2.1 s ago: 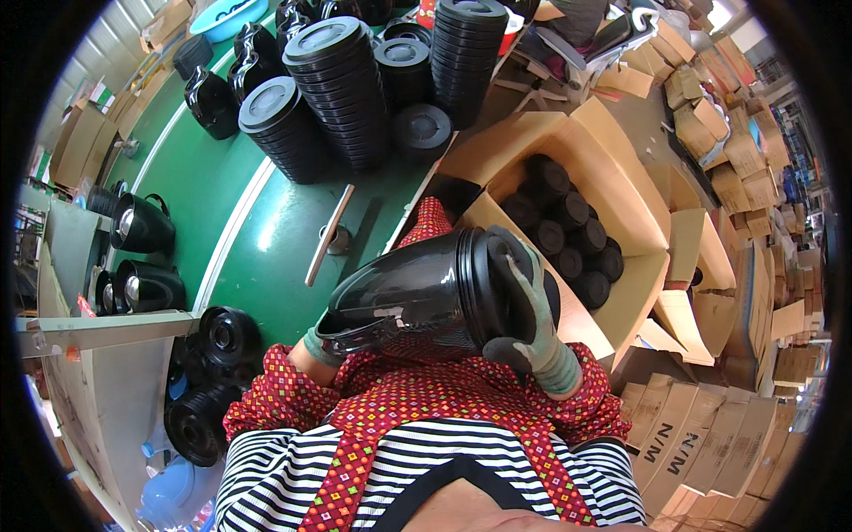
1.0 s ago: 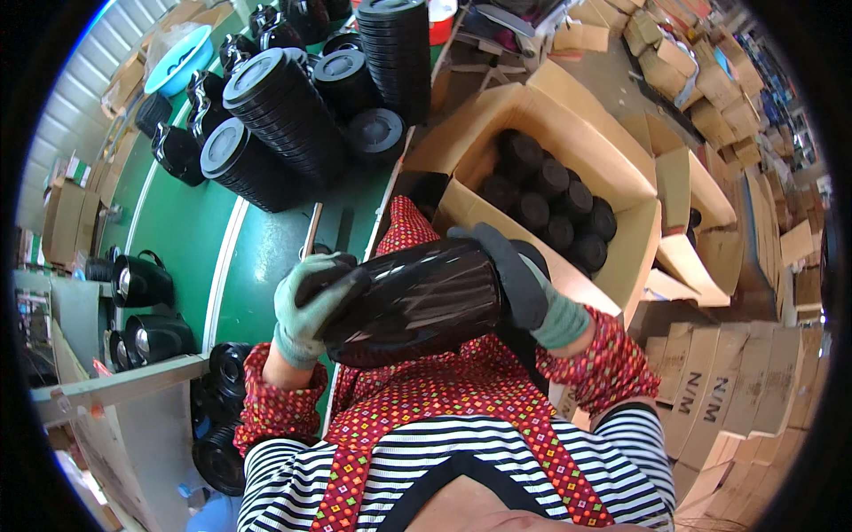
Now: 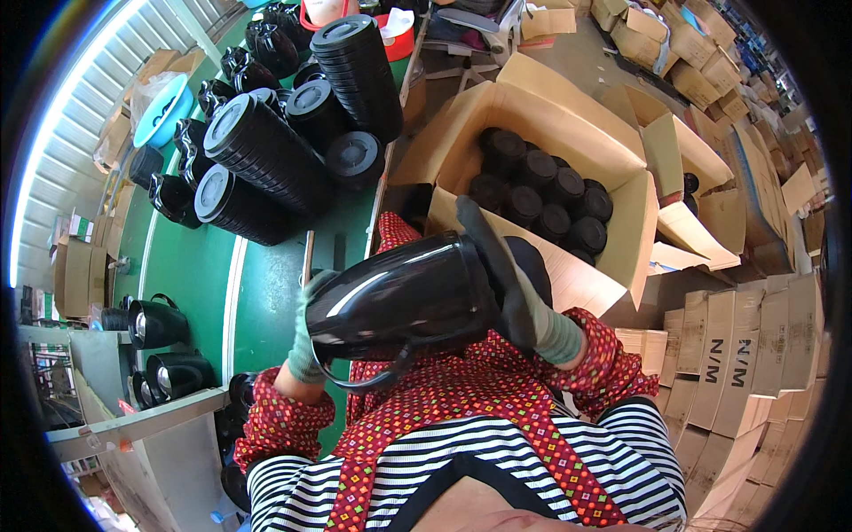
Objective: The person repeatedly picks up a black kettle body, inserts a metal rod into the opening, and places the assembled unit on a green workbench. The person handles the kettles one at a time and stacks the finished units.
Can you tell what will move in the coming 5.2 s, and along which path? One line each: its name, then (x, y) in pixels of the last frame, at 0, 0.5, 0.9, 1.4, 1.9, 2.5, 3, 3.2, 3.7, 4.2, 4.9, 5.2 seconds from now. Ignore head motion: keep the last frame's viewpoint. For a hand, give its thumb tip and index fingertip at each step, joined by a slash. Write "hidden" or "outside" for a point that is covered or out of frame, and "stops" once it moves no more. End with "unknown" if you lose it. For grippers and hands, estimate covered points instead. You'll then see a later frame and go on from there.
black kettle body: (402, 299) (401, 302) (406, 275) (450, 298) (454, 316) (461, 263) (467, 288) (469, 297) stops
metal T-handle wrench: (309, 261) (309, 261) (309, 261) (309, 261) (312, 275) (455, 166) (463, 187) (466, 194) (454, 222) (467, 214) (448, 227) (448, 225)
round black base cap: (490, 283) (492, 294) (497, 262) (453, 235) (442, 269) (452, 216) (460, 234) (463, 241) stops
left hand: (350, 315)/(350, 283) (367, 312)/(383, 284) (323, 270)/(349, 253) (441, 371)/(454, 339) (310, 306)/(295, 276) (440, 241)/(435, 171) (502, 296)/(522, 254) (454, 269)/(463, 250) (426, 267)/(422, 241) (439, 258)/(445, 223) (541, 291)/(549, 262) (436, 270)/(452, 278)
right hand: (482, 260)/(458, 212) (471, 343)/(444, 221) (490, 243)/(471, 210) (481, 210)/(467, 225) (461, 264)/(455, 269) (445, 225)/(430, 210) (447, 256)/(438, 228) (465, 262)/(453, 235) (458, 271)/(453, 224) (495, 222)/(477, 204) (413, 247)/(410, 249) (459, 289)/(449, 256)

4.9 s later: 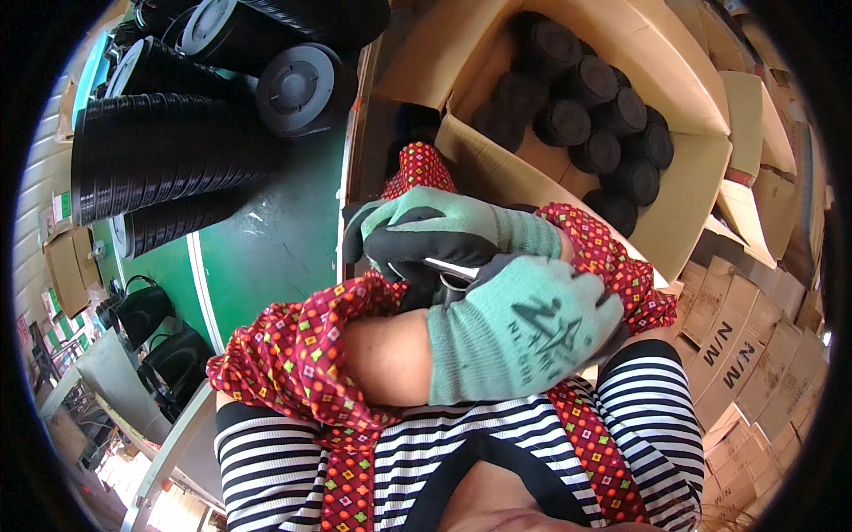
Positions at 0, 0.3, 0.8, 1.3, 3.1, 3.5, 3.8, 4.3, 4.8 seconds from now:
black kettle body: (475, 361) (475, 361) (475, 361) (475, 361) (351, 269) (174, 338) (133, 232) (134, 201) (134, 201)
black kettle body: (140, 313) (140, 313) (140, 313) (140, 313) (140, 313) (140, 313) (140, 313) (128, 308) (127, 334)
metal T-handle wrench: (453, 271) (452, 281) (413, 255) (440, 262) (275, 250) stops
left hand: (572, 354)/(597, 303) (418, 441)/(447, 404) (427, 298)/(391, 240) (419, 314)/(417, 254) (332, 359)/(283, 293) (198, 348)/(206, 332) (146, 223)/(155, 219) (148, 251)/(126, 278) (158, 305)/(136, 307)
right hand: (401, 247)/(398, 239) (466, 299)/(457, 248) (411, 276)/(423, 231) (432, 303)/(447, 234) (432, 170)/(414, 151) (330, 242)/(322, 227) (357, 271)/(340, 252) (361, 271)/(339, 257) (284, 290)/(257, 236)

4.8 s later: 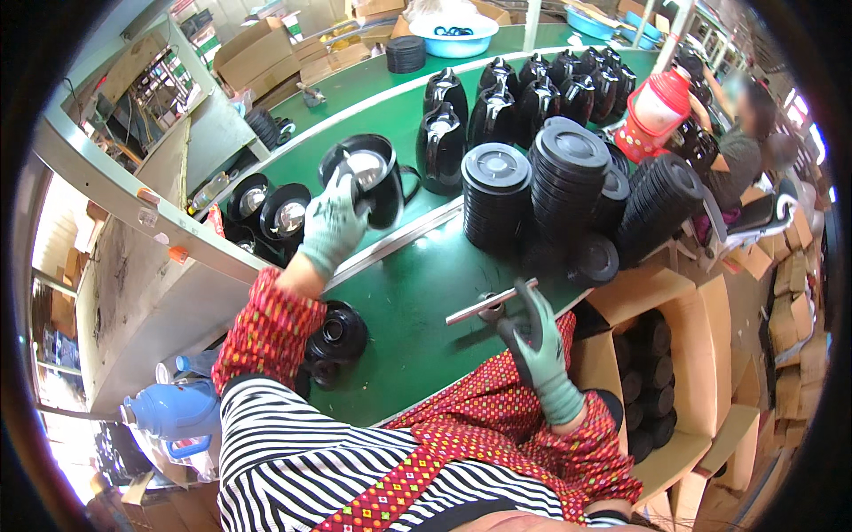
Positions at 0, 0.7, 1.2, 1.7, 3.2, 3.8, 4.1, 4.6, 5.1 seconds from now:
black kettle body: (363, 181) (559, 394) (500, 380) (483, 352) (565, 421) (551, 448) (495, 460) (521, 422) (539, 423)
round black base cap: (596, 258) (596, 258) (596, 258) (603, 257) (630, 447) (608, 487) (585, 513) (613, 471) (626, 465)
left hand: (366, 205)/(353, 177) (483, 344)/(494, 312) (494, 361)/(513, 344) (464, 334)/(484, 333) (516, 391)/(533, 353) (504, 421)/(526, 383) (469, 438)/(485, 406) (491, 417)/(504, 378) (510, 412)/(526, 378)
right hand: (499, 330)/(519, 289) (615, 411)/(599, 376) (573, 290)/(595, 261) (578, 270)/(612, 240) (601, 458)/(640, 394) (550, 495)/(615, 430) (530, 522)/(608, 475) (587, 491)/(629, 433) (591, 485)/(636, 425)

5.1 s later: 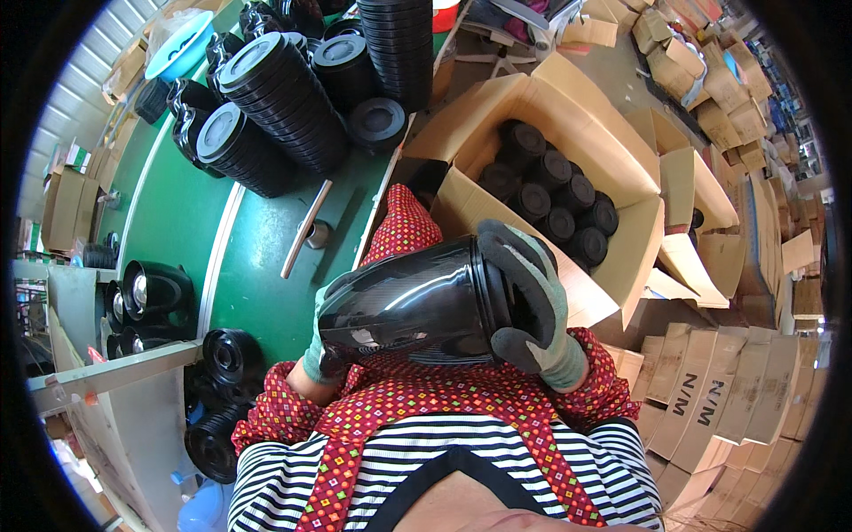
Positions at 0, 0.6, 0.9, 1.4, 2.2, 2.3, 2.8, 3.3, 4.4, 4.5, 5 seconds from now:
black kettle body: (406, 306) (388, 282) (424, 297) (433, 292) (409, 298) (406, 297) (413, 256) (408, 289) (457, 317) (458, 311) (470, 272)
metal T-handle wrench: (309, 230) (309, 230) (309, 230) (309, 230) (309, 230) (309, 230) (309, 230) (309, 230) (311, 227) (315, 231) (476, 152)
round black base cap: (503, 295) (473, 275) (523, 285) (526, 284) (489, 306) (488, 301) (502, 255) hidden (460, 277) (456, 273) (474, 224)
left hand: (384, 313)/(371, 272) (354, 286)/(344, 242) (370, 299)/(352, 247) (379, 284)/(377, 249) (400, 295)/(421, 262) (413, 297)/(431, 263) (363, 229)/(367, 208) (383, 346)/(409, 253) (305, 252)/(296, 208) (311, 250)/(304, 208) (435, 209)/(439, 156)
right hand: (486, 341)/(489, 239) (524, 299)/(487, 217) (497, 253)/(475, 222) (514, 248)/(474, 227) (479, 382)/(462, 261) (472, 379)/(455, 279) (500, 238)/(486, 208) (447, 328)/(426, 252) (458, 276)/(463, 255) (463, 281)/(461, 255) (455, 179)/(440, 150)

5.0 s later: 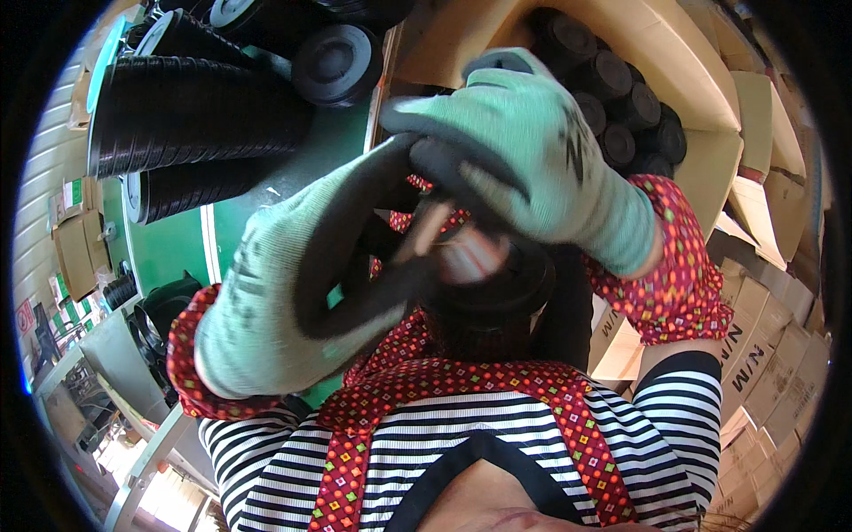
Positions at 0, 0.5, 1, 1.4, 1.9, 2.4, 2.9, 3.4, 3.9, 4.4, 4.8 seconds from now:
black kettle body: (482, 317) (482, 317) (482, 317) (482, 317) (482, 317) (482, 317) (482, 317) (482, 317) (482, 317) (439, 286) (227, 310)
metal T-handle wrench: (446, 233) (459, 226) (467, 221) (472, 219) (521, 204) (499, 189) (491, 180) (490, 182) (368, 172) (291, 234) (293, 234)
round black base cap: (490, 277) (490, 277) (490, 277) (490, 277) (490, 277) (490, 277) (490, 277) (490, 277) (490, 277) (444, 209) hidden
left hand: (409, 264)/(408, 146) (526, 347)/(577, 254) (548, 335)/(567, 197) (436, 220)/(444, 169) (468, 264)/(494, 213) (587, 288)/(609, 237) (566, 376)/(615, 331) (302, 297)/(383, 307) (346, 229)/(346, 198) (333, 269)/(284, 239) (265, 367)/(259, 345)
right hand: (447, 173)/(410, 126) (475, 198)/(459, 172) (468, 217)/(451, 182) (496, 254)/(485, 188) (546, 161)/(524, 176) (407, 204)/(371, 202) (458, 214)/(440, 189) (508, 273)/(541, 225) (470, 214)/(448, 120) (520, 223)/(513, 152) (311, 193)/(306, 205)

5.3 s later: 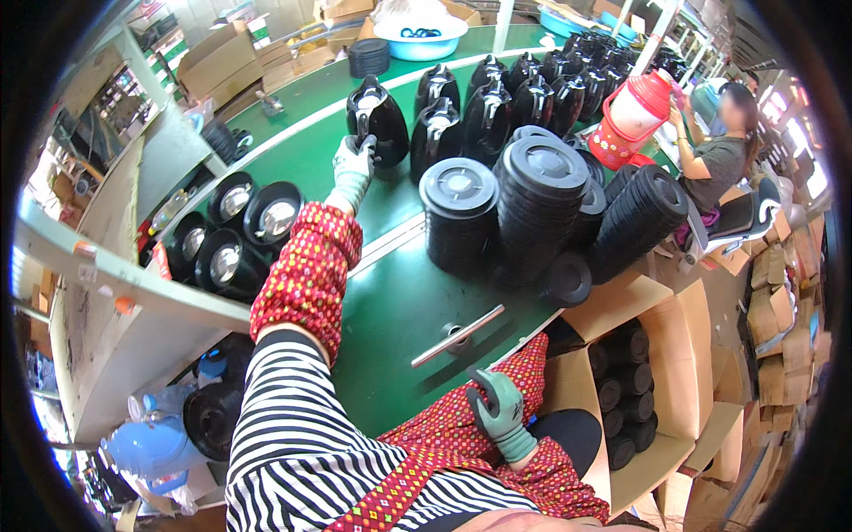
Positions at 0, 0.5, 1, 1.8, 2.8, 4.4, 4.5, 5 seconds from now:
black kettle body: (377, 124) (403, 120) stops
black kettle body: (277, 217) (277, 217) (293, 216) (541, 436) (447, 381) (545, 456) (553, 469) (543, 457)
round black base cap: (568, 279) (568, 279) (568, 279) (568, 279) (566, 276) (587, 462) (605, 489) (586, 465)
left hand: (389, 136)/(381, 140) (405, 177)/(377, 147) (309, 235)/(296, 214) (460, 395)/(480, 327) (429, 375)/(440, 341) (504, 423)/(502, 344) (510, 430)/(528, 380) (512, 421)/(532, 358)
right hand: (475, 395)/(482, 372) (475, 394)/(479, 375) (481, 379)/(482, 361) (597, 443)/(579, 412) (546, 286)/(579, 259) (605, 453)/(613, 410) (568, 500)/(624, 441) (614, 457)/(597, 411)

